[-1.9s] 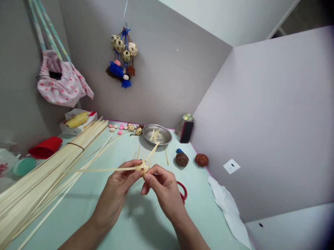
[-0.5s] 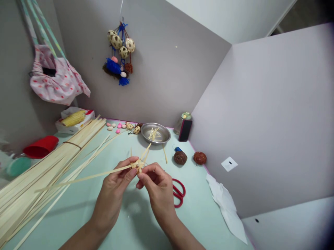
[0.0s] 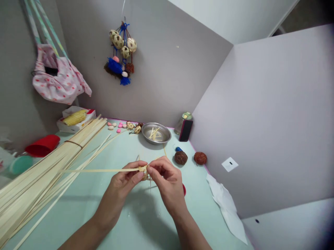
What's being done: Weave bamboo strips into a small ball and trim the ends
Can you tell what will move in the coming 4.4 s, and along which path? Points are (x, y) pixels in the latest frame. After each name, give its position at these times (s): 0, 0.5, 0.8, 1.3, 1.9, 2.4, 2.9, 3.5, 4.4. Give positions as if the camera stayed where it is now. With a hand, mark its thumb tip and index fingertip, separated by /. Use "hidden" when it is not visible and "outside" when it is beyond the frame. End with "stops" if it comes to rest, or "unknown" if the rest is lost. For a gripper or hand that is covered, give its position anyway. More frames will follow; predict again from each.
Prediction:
woven bamboo ball: (145, 172) (124, 155) (119, 157) (136, 170) (136, 164) (142, 167) (142, 169) (139, 174) (138, 179)
left hand: (144, 170)/(146, 163) (119, 156)/(123, 152) (114, 156)/(118, 149) (134, 167)/(141, 162) (138, 164)/(135, 159) (134, 170)/(139, 161) (137, 173)/(145, 163) (138, 174)/(142, 164) (139, 178)/(143, 179)
right hand: (149, 167)/(147, 171) (179, 159)/(174, 161) (171, 153)/(169, 158) (134, 182)/(139, 156) (138, 172)/(143, 154) (147, 165)/(151, 152) (144, 168)/(146, 153) (140, 174)/(139, 156) (139, 180)/(135, 160)

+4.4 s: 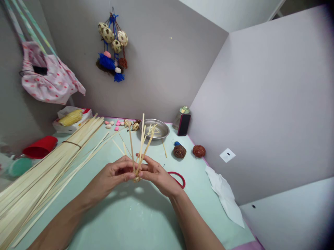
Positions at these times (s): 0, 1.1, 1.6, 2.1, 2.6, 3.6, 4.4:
woven bamboo ball: (137, 174) (138, 164) (135, 167) (137, 163) (135, 164) (138, 169) (137, 169)
left hand: (137, 173)/(141, 174) (135, 163)/(140, 158) (133, 162)/(135, 161) (134, 159)/(137, 153) (133, 159)/(136, 161) (140, 164)/(139, 169) (140, 163)/(135, 170)
right hand: (138, 175)/(133, 155) (139, 164)/(141, 153) (136, 169)/(137, 154) (137, 167)/(142, 151) (139, 166)/(139, 162) (144, 160)/(141, 160) (148, 158)/(149, 156)

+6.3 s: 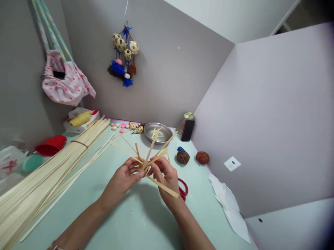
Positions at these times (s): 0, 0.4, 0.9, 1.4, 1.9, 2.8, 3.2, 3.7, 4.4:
woven bamboo ball: (145, 167) (144, 168) (145, 170) (147, 173) (142, 170) (143, 172) (137, 172) (136, 175) (132, 175)
red-handled scissors: (182, 189) (182, 189) (182, 189) (182, 189) (182, 189) (182, 189) (182, 189) (182, 189) (173, 181)
left hand: (147, 170)/(144, 162) (145, 168)/(145, 160) (146, 169)/(147, 161) (148, 171)/(149, 165) (145, 168)/(145, 163) (148, 170)/(146, 166) (143, 168)/(146, 161) (143, 171)/(146, 161) (139, 168)/(143, 163)
right hand: (152, 163)/(150, 164) (153, 164)/(149, 165) (152, 165)/(146, 164) (150, 166)/(154, 170) (155, 165)/(148, 162) (156, 165)/(156, 158) (155, 162)/(153, 160) (148, 173)/(140, 160) (174, 191)/(168, 174)

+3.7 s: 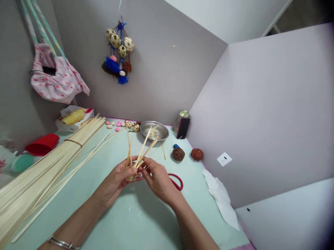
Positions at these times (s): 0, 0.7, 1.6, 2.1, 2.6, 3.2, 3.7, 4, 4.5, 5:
woven bamboo ball: (133, 172) (128, 172) (132, 172) (137, 177) (141, 168) (138, 163) (141, 167) (142, 167) (142, 167) (143, 169)
red-handled scissors: (176, 181) (168, 176) (167, 164) (167, 156) stops
left hand: (139, 167)/(142, 158) (135, 165)/(139, 161) (138, 165)/(140, 164) (144, 168)/(146, 162) (142, 166)/(142, 163) (141, 165)/(138, 160) (143, 169)/(142, 163) (144, 170)/(143, 164) (144, 168)/(144, 164) (145, 173)/(145, 164)
right hand: (144, 169)/(136, 158) (170, 186)/(163, 170) unknown

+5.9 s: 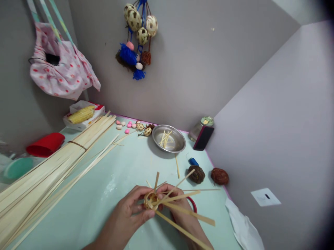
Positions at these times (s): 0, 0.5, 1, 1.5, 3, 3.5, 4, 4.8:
woven bamboo ball: (151, 201) (151, 198) (149, 196) (147, 196) (147, 194) (147, 195) (148, 195) (150, 201)
left hand: (157, 211)/(156, 195) (155, 203)/(157, 190) (153, 200)/(154, 190) (151, 201)/(150, 188) (153, 202)/(146, 189) (152, 202)/(146, 189) (152, 199)/(147, 190) (156, 202)/(155, 192)
right hand: (158, 200)/(157, 197) (158, 197)/(156, 196) (157, 196)/(155, 196) (156, 198)/(152, 194) (154, 200)/(153, 189) (153, 200)/(151, 193) (152, 198)/(151, 192) (156, 197)/(160, 197)

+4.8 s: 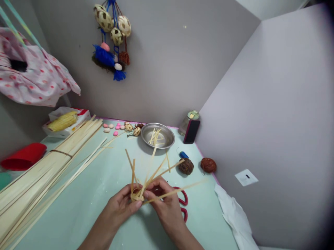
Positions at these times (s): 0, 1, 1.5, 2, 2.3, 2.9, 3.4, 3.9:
woven bamboo ball: (138, 197) (139, 201) (132, 203) (124, 202) (126, 207) (128, 205) (136, 197) (137, 205)
left hand: (143, 197)/(144, 188) (145, 202)/(145, 191) (140, 194)/(141, 198) (123, 183)/(133, 201) (129, 188)/(138, 210) (130, 185)/(132, 197) (138, 191)/(138, 192) (140, 194)/(146, 193)
right hand: (144, 192)/(148, 192) (152, 182)/(155, 189) (162, 194)/(163, 182) (178, 193)/(169, 203) (151, 209)/(142, 201) (134, 219)/(124, 224) (140, 210)/(135, 214) (139, 199)/(142, 204)

